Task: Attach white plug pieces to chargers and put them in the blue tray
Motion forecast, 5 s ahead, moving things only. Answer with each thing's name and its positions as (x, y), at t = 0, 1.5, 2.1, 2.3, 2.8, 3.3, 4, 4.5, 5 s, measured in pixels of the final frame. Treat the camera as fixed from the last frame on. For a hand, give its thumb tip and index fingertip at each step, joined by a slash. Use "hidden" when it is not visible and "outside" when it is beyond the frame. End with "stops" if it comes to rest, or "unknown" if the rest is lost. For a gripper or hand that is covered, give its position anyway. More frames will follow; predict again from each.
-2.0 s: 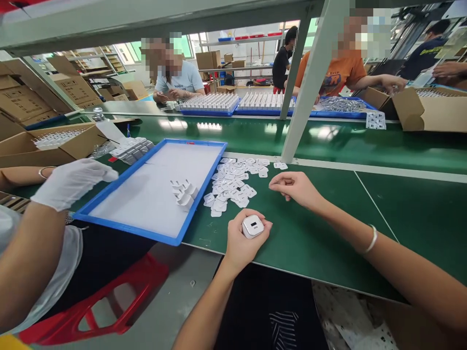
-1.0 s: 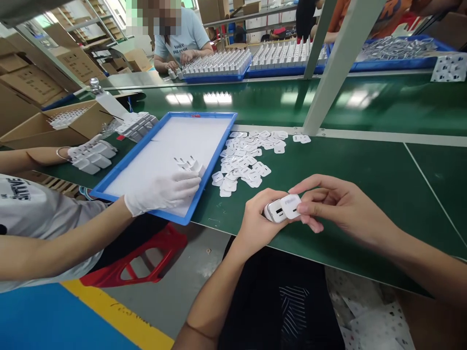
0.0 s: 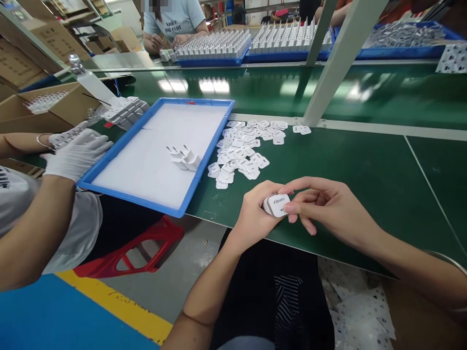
white USB charger: (270, 206) (272, 205) (271, 204) (272, 205) (271, 208) (261, 207) (151, 196) hidden hidden
white square faceplate: (279, 204) (281, 204) (280, 204) (280, 205) (277, 207) (262, 204) hidden hidden hidden
left hand: (299, 210)/(292, 201) (296, 208)/(293, 203) (295, 208)/(291, 206) (295, 209)/(291, 205) (298, 213)/(295, 205) (287, 204)/(277, 213) (171, 189)/(159, 186) unknown
right hand: (281, 209)/(280, 199) (282, 207)/(286, 202) (284, 206)/(284, 205) (282, 208)/(283, 203) (279, 213)/(284, 196) (289, 163)/(291, 169) (290, 170)/(291, 175) (409, 170)/(396, 163) (464, 203)/outside

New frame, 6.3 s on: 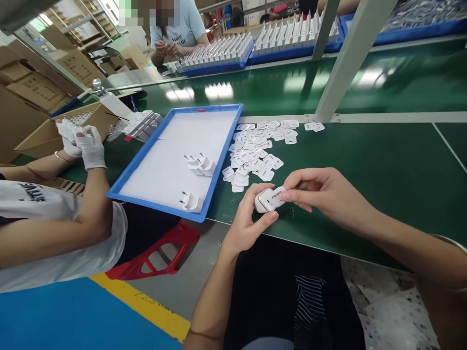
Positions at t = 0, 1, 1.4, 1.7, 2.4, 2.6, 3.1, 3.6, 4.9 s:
white square faceplate: (274, 198) (275, 205) (277, 208) (277, 210) (273, 206) (273, 206) (272, 207) (271, 208) (268, 207)
left hand: (276, 213)/(274, 189) (275, 215)/(281, 196) (279, 218)/(285, 200) (280, 220)/(287, 202) (267, 206)/(281, 200) (267, 205)/(280, 201) (266, 210)/(278, 201) (268, 210)/(278, 205) (261, 206)/(273, 201)
right hand: (275, 199)/(284, 200) (271, 207)/(276, 194) (272, 209)/(274, 193) (271, 210)/(277, 196) (267, 205)/(276, 192) (267, 205)/(277, 193) (266, 205)/(277, 193) (265, 207)/(277, 196) (272, 192)/(275, 200)

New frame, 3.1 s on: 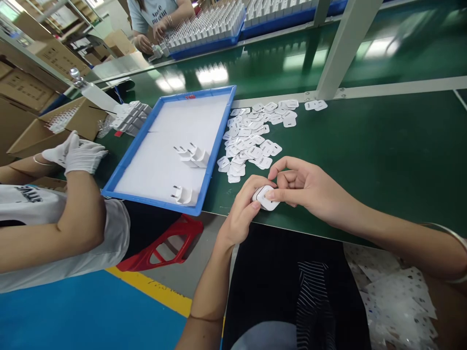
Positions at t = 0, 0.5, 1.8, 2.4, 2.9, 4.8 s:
white USB charger: (260, 197) (259, 198) (259, 197) (259, 198) (259, 199) (168, 192)
left hand: (261, 202)/(275, 191) (263, 202)/(275, 195) (255, 198)/(269, 191) (269, 211)/(270, 193) (271, 211)/(270, 194) unknown
right hand: (260, 196)/(273, 183) (260, 198)/(273, 186) (267, 182)/(271, 190) (275, 168)/(271, 188) (276, 168)/(270, 189) (276, 154)/(278, 176)

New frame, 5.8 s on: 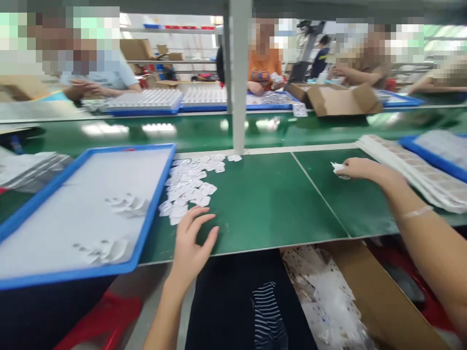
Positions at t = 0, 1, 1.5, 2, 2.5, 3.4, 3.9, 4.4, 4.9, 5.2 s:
white USB charger: (341, 170) (204, 227) (205, 226) (205, 226) (205, 226) (209, 225) (210, 227) (211, 228) (210, 227) (207, 226)
white square faceplate: hidden (221, 180) (225, 184) (222, 196) (218, 216) (219, 225) (220, 228) (221, 229) (219, 226) (215, 226)
left hand: (214, 227)/(215, 218) (222, 230)/(213, 224) (223, 229)/(213, 222) (222, 228)/(213, 221) (211, 230)/(214, 218) (211, 227)/(220, 221) (214, 230)/(222, 223) (216, 231)/(224, 224) (213, 228)/(222, 223) (215, 231)/(217, 221)
right hand: (326, 166)/(329, 163) (227, 175)/(229, 177) (217, 185)/(220, 183) (232, 189)/(229, 182) (213, 218)/(224, 222) (217, 222)/(229, 227) (217, 227)/(230, 229) (217, 228)/(231, 229) (212, 226)/(232, 226) (211, 225)/(236, 223)

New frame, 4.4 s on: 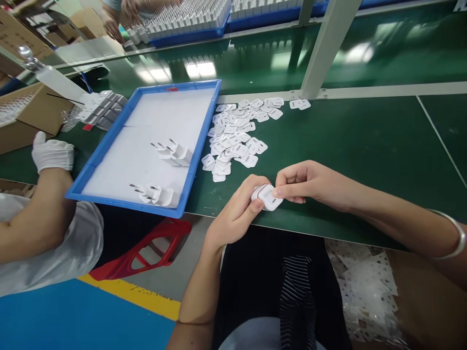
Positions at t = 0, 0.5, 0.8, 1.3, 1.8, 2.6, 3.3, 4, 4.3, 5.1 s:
white USB charger: (259, 195) (257, 193) (254, 192) (239, 203) (240, 197) (175, 177) (169, 183) stops
white square faceplate: (270, 197) (268, 194) (262, 191) (240, 200) (244, 194) hidden hidden hidden hidden hidden
white USB charger: hidden hidden hidden hidden hidden hidden outside (240, 189) (240, 190) (251, 196)
white square faceplate: hidden hidden hidden hidden hidden hidden hidden hidden (249, 133) (273, 175)
left hand: (265, 200)/(274, 192) (262, 195)/(271, 189) (264, 201)/(265, 186) (265, 207)/(251, 201) (239, 188)/(238, 188) (185, 165)/(174, 183) (259, 186)/(260, 192) (254, 193)/(245, 177) (256, 192)/(248, 178) (265, 200)/(262, 183)
right hand: (268, 198)/(286, 202) (262, 194)/(288, 200) (259, 192)/(293, 195) (276, 154)/(273, 190) (281, 150)/(274, 187) (271, 163)/(272, 191) outside (242, 137)/(249, 135) (245, 140)/(248, 137) (272, 172)/(279, 175)

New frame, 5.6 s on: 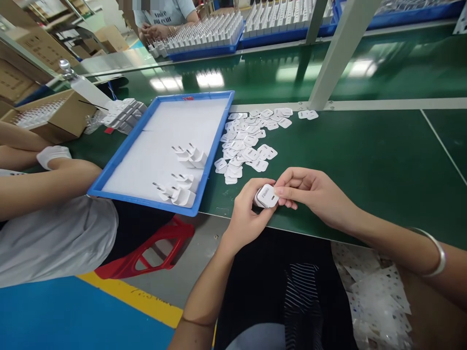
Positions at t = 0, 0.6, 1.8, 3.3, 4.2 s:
white USB charger: (261, 198) (262, 199) (263, 195) (167, 182) (169, 183)
left hand: (277, 201)/(277, 187) (274, 203)/(277, 189) (268, 201)/(280, 185) (174, 175)/(176, 176) (179, 166)/(185, 176)
right hand: (271, 194)/(279, 195) (269, 195)/(280, 198) (271, 195)/(280, 198) (289, 168)/(274, 194) (286, 171)/(275, 198)

